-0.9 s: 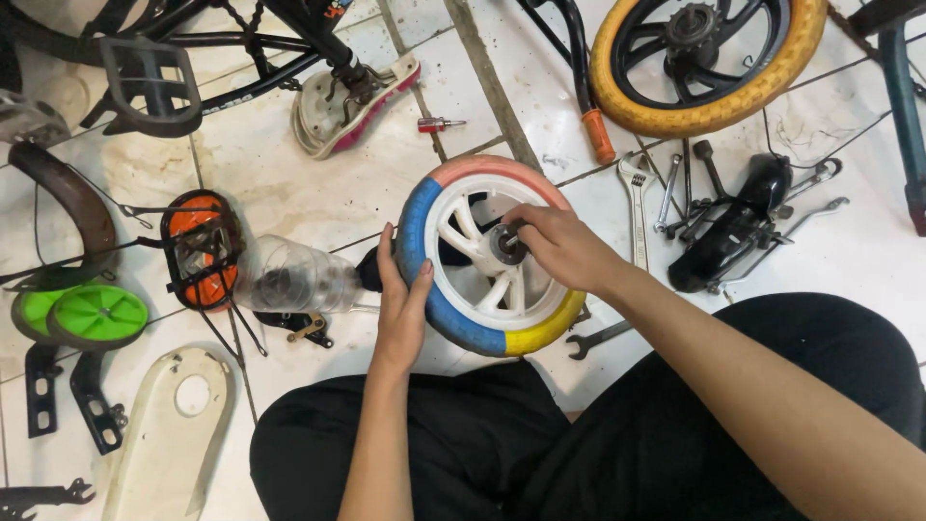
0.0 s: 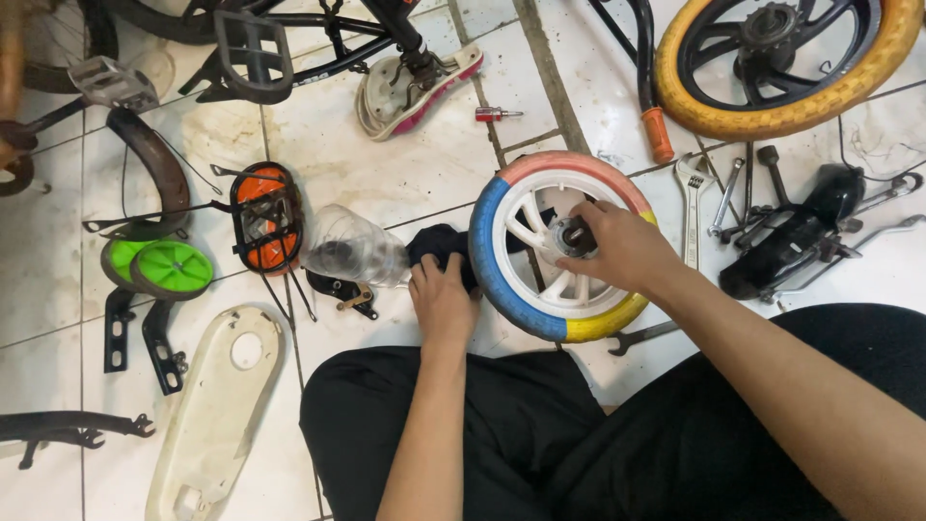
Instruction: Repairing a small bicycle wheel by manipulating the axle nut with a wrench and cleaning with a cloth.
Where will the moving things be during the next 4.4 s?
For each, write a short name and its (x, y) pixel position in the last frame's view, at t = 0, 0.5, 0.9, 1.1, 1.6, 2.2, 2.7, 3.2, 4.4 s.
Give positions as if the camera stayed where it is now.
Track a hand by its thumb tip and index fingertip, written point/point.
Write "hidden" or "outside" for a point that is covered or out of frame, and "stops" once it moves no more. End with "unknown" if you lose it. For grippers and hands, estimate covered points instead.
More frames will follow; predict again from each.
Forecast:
small wheel with multicolored tire: (564, 246) (562, 250) (541, 261) (537, 261) (535, 264) (537, 264) (494, 275) (482, 265) (482, 262)
dark navy cloth: (438, 249) (429, 256) (279, 348) (257, 366) (290, 400) stops
small dark metal sprocket: (576, 234) (572, 241) (547, 259) (535, 261) (532, 266) (536, 268) (564, 244) (556, 255) (552, 279)
left hand: (476, 296)/(461, 262) (410, 261)/(396, 258) (255, 374)/(234, 375) (233, 389)/(214, 395) (293, 410)/(271, 405) (490, 295)/(437, 301) (441, 274)/(410, 248) (434, 268)/(410, 222) (442, 267)/(417, 222)
right hand: (564, 266)/(572, 220) (557, 271)/(567, 224) (538, 287)/(538, 234) (525, 291)/(528, 239) (528, 293)/(515, 244) (537, 297)/(527, 244) (548, 273)/(539, 226) (557, 260)/(555, 244) (551, 289)/(551, 275)

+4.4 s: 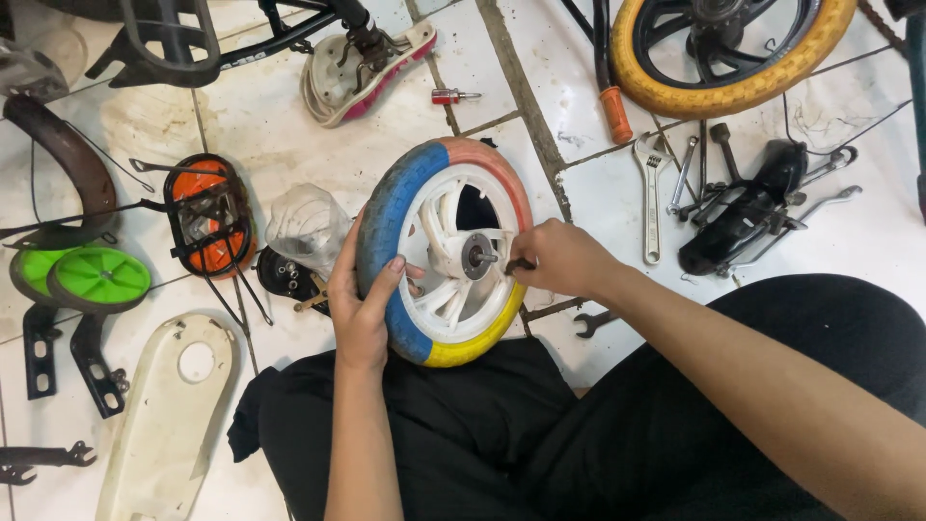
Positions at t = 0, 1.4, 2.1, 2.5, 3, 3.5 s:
small dark metal sprocket: (518, 265) (514, 271) (508, 263) (501, 258) (508, 261) (504, 307)
right hand: (518, 276)/(517, 261) (511, 266)/(513, 255) (499, 269)/(502, 254) (501, 260)/(492, 255) (509, 263)/(498, 256) (500, 313)/(496, 320)

